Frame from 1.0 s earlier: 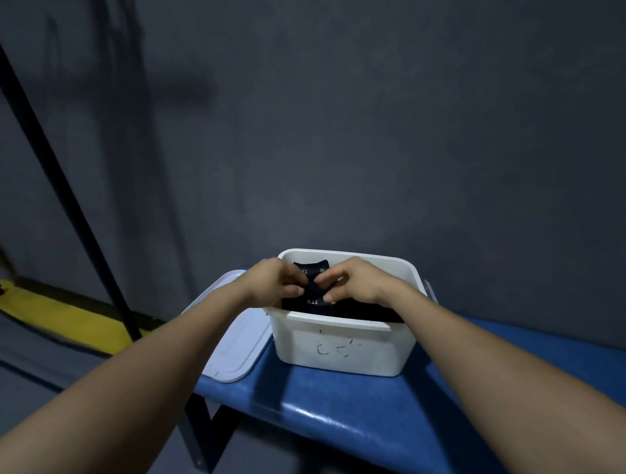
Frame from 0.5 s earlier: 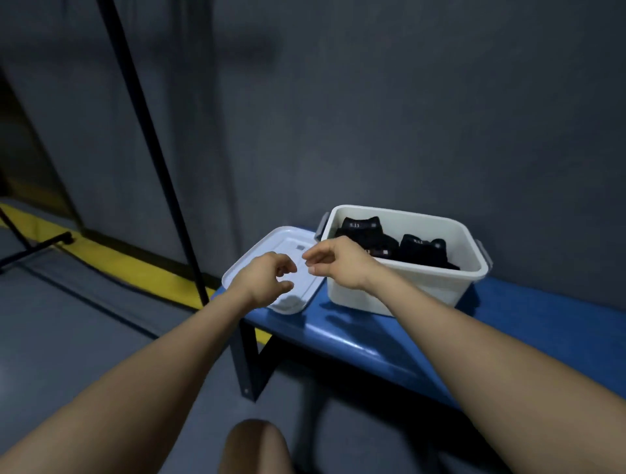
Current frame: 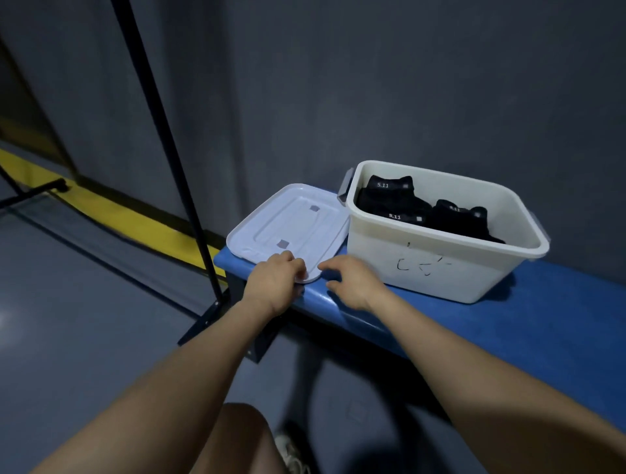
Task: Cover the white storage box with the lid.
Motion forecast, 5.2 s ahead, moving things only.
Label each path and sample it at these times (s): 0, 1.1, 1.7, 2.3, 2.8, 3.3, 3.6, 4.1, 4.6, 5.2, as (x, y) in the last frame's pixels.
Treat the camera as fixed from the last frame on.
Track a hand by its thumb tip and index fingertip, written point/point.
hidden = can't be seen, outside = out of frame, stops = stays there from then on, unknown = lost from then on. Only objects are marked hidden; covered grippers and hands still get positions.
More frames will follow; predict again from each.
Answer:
white plastic lid with grey handle: (291, 229) (260, 217) (447, 187) (446, 196) (448, 200) (444, 200) (444, 202) (452, 199) stops
left hand: (302, 282)/(302, 270) (197, 62)/(167, 96) (357, 136)/(340, 166) (362, 175)/(361, 179) (416, 178)/(410, 160) (471, 206)/(461, 189) (472, 206)/(461, 192) (436, 191)/(437, 177) (364, 192)/(344, 198) (364, 184)/(357, 193)
right hand: (329, 282)/(319, 264) (281, 91)/(281, 88) (540, 187)/(546, 199) (528, 213)/(539, 212) (512, 209)/(526, 219) (509, 217)/(526, 226) (510, 220)/(529, 225) (455, 213)/(459, 199) (441, 214)/(441, 198) (440, 215)/(440, 201)

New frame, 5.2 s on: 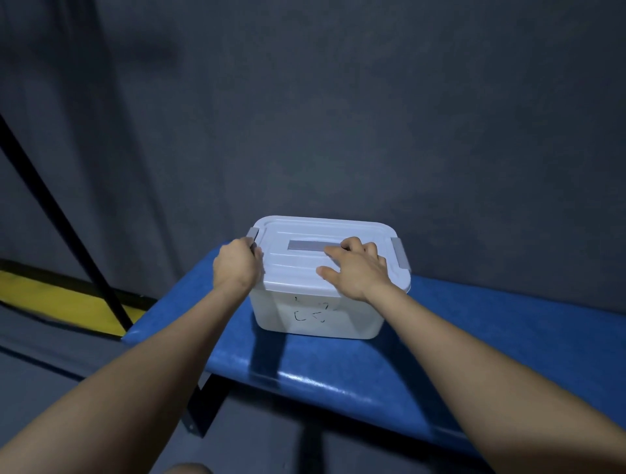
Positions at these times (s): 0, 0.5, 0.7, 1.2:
white plastic lid with grey handle: (324, 252) (321, 252) (317, 242) (315, 228)
white storage box: (321, 305) (319, 303) (315, 293) (315, 277)
left hand: (252, 245)/(250, 253) (308, 283)/(328, 261) (293, 266)/(319, 250) (293, 251)/(315, 234)
right hand: (318, 265)/(323, 250) (370, 291)/(364, 261) (358, 277)/(353, 253) (353, 260)/(347, 238)

